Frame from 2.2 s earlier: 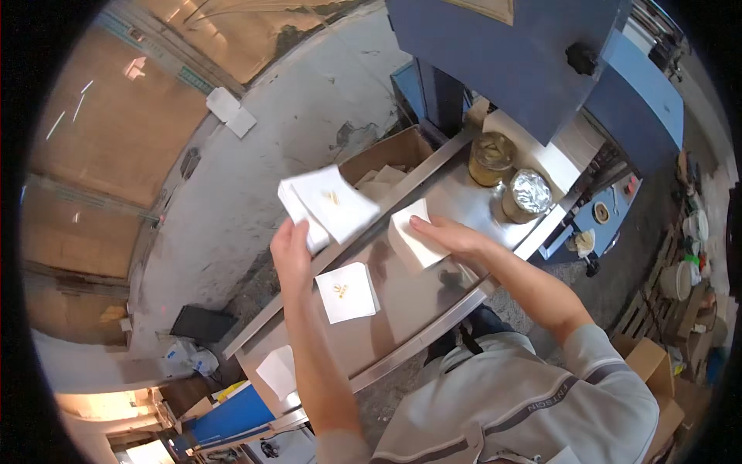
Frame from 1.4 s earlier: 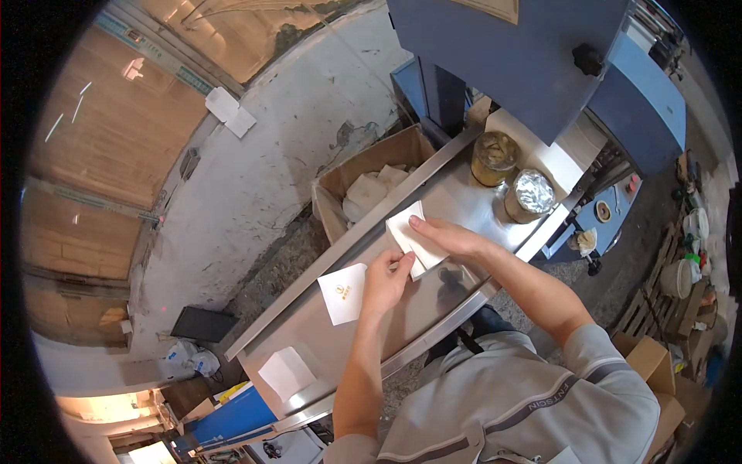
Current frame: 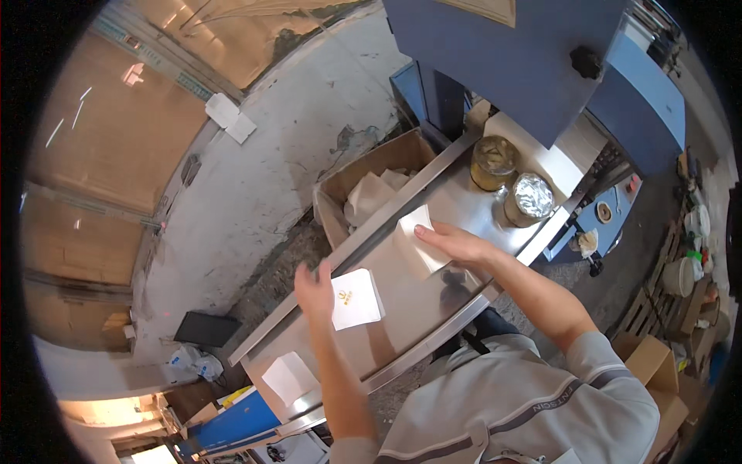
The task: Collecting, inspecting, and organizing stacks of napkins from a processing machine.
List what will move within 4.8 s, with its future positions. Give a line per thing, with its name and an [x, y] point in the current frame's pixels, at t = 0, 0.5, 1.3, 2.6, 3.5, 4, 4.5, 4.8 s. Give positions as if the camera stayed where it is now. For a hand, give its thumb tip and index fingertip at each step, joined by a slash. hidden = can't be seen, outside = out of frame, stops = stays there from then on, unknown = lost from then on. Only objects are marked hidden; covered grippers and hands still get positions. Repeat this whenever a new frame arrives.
thick napkin stack with gold logo: [422, 241] [395, 256] [413, 246] [392, 267] [392, 263] [384, 265] [404, 279] [381, 304]
thin napkin stack with gold logo: [355, 298] [340, 306] [367, 278] hidden hidden hidden hidden hidden
left hand: [328, 261]/[309, 261] [353, 299]/[335, 298] [389, 261]/[368, 259] [417, 302]/[383, 279] [407, 292]/[372, 261] [379, 275]/[385, 259] [378, 285]/[392, 271] [366, 302]/[372, 297]
right hand: [419, 227]/[415, 231] [400, 263]/[406, 229] [417, 237]/[411, 242] [429, 290]/[407, 246] [424, 293]/[407, 240] [412, 314]/[393, 264] [414, 257]/[414, 244] [387, 296]/[389, 265]

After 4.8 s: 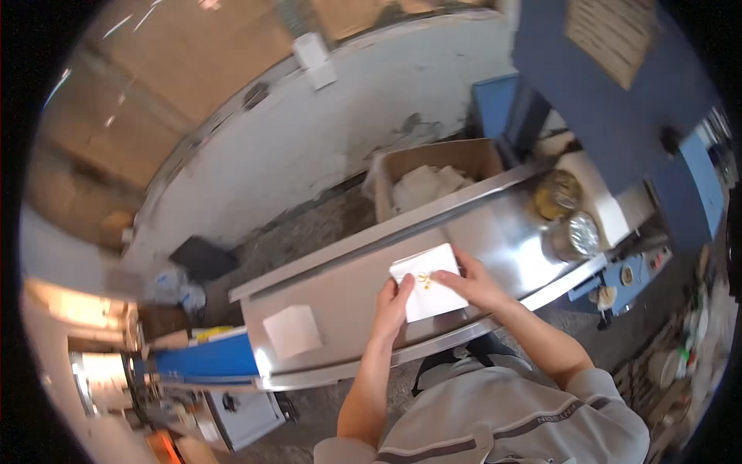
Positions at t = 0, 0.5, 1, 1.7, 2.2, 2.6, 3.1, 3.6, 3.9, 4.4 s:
thick napkin stack with gold logo: [428, 282] [378, 312] [393, 300] [382, 308] [368, 301] [359, 301] stops
plain white napkin stack: [292, 331] [292, 331] [311, 324] [302, 329] [288, 324] [281, 331] stops
left hand: [411, 276]/[415, 274] [363, 312]/[362, 309] [303, 328]/[294, 330] [296, 328]/[299, 330] [279, 329]/[282, 319] [259, 336]/[247, 330] [337, 337]/[335, 322] [474, 307]/[469, 296] [503, 296]/[497, 286] [487, 292]/[484, 283]
right hand: [441, 275]/[445, 249] [391, 294]/[398, 267] [409, 281]/[415, 255] [400, 289]/[405, 263] [379, 285]/[391, 261] [371, 299]/[385, 275] [416, 326]/[427, 306] [474, 326]/[480, 309] [477, 327]/[482, 319] [483, 327]/[486, 318]

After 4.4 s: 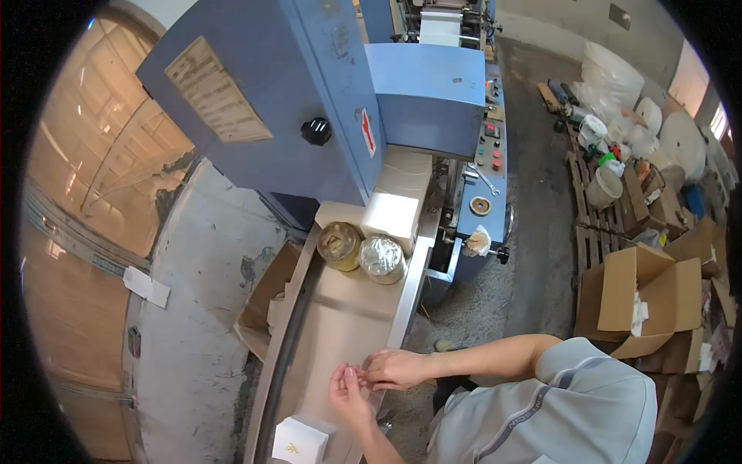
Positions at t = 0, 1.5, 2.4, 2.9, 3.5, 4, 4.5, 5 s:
jar with silver foil top: [383, 259] [383, 259] [390, 260] [487, 254] [461, 266] [389, 237] stops
thick white napkin stack: hidden [393, 209] [393, 209] [393, 204] [383, 254] [354, 338] [346, 343] [348, 324]
left hand: [352, 371]/[349, 364] [315, 270]/[312, 274] [340, 306]/[350, 301] [396, 214]/[374, 218] [369, 281]/[352, 282] [359, 351]/[319, 353] [338, 343]/[341, 341] [377, 344]/[341, 334]
right hand: [380, 391]/[377, 382] [448, 301]/[440, 291] [411, 284]/[377, 241] [501, 250]/[479, 231] [474, 268]/[449, 240] [396, 255]/[377, 226] [342, 334]/[342, 326] [388, 354]/[350, 296]

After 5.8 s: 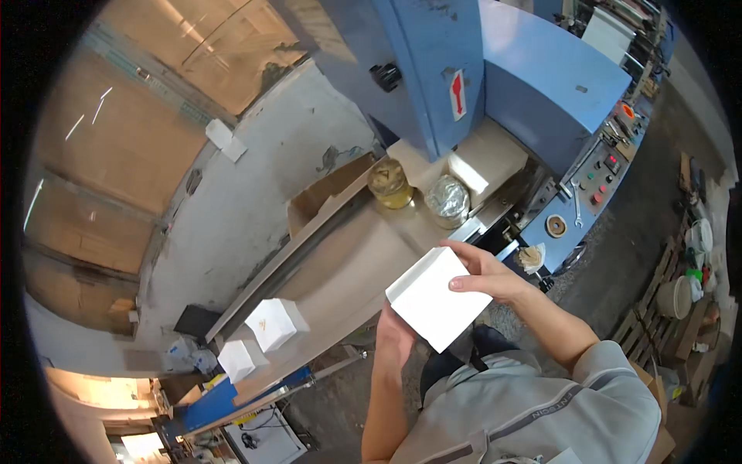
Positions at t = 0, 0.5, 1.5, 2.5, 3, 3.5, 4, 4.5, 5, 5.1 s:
thick white napkin stack: [438, 298] [340, 412] [235, 439] [194, 452] [189, 423] [177, 440] [177, 440] [177, 440] hidden hidden
napkin stack with gold logo: hidden hidden outside outside outside outside outside [212, 463] [219, 432] [222, 427]
left hand: [389, 320]/[406, 283] [377, 397]/[341, 361] [259, 448]/[256, 443] outside outside outside outside outside/[208, 460] [211, 432]/[217, 425] [216, 428]/[220, 420]
right hand: [454, 286]/[441, 247] [412, 387]/[383, 323] [250, 428]/[252, 421] [202, 437]/[202, 430] [190, 417]/[193, 412] [191, 414]/[191, 408] [204, 431]/[203, 425] [211, 463]/[209, 456] [217, 431]/[219, 423] [222, 429]/[223, 419]

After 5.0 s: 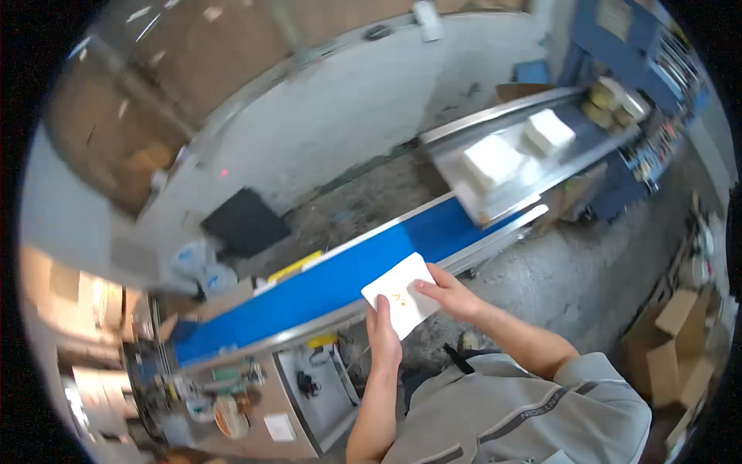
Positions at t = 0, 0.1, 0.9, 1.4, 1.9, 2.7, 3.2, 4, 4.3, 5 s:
napkin stack with gold logo: [402, 296] [435, 272] [541, 145] [523, 147] [531, 143] [555, 130] [563, 121] [553, 127] stops
left hand: [383, 297]/[387, 286] [425, 272]/[420, 262] [539, 152]/[526, 141] [522, 153]/[511, 142] [530, 156]/[516, 146] [545, 124]/[539, 129] [542, 132]/[537, 138] [543, 138]/[535, 139] stops
right hand: [418, 283]/[411, 272] [455, 262]/[447, 250] [554, 157]/[550, 142] [540, 159]/[537, 149] [551, 147]/[546, 132] [562, 118]/[556, 123] [569, 110]/[559, 109] [562, 116]/[554, 115] stops

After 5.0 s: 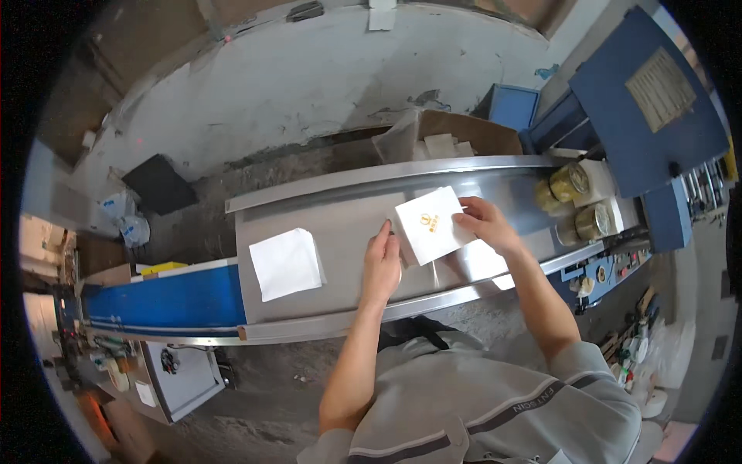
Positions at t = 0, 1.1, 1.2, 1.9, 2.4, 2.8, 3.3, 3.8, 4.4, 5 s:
napkin stack with gold logo: [434, 225] [448, 223] [447, 223] [401, 255] [347, 264] [297, 271] [281, 260] [286, 262] stops
left hand: [395, 236]/[392, 224] [405, 242]/[401, 221] [404, 242]/[401, 221] [335, 259]/[374, 245] [331, 290]/[322, 262] [270, 274]/[282, 252] [271, 263]/[260, 241] [268, 271]/[257, 248] [268, 275]/[262, 255] [267, 253]/[279, 258]
right hand: [459, 217]/[456, 205] [466, 213]/[465, 204] [466, 213]/[466, 203] [432, 235]/[423, 211] [377, 280]/[359, 256] [316, 277]/[300, 248] [299, 257]/[302, 244] [306, 259]/[314, 244] [308, 260]/[321, 249] [304, 263]/[310, 254]

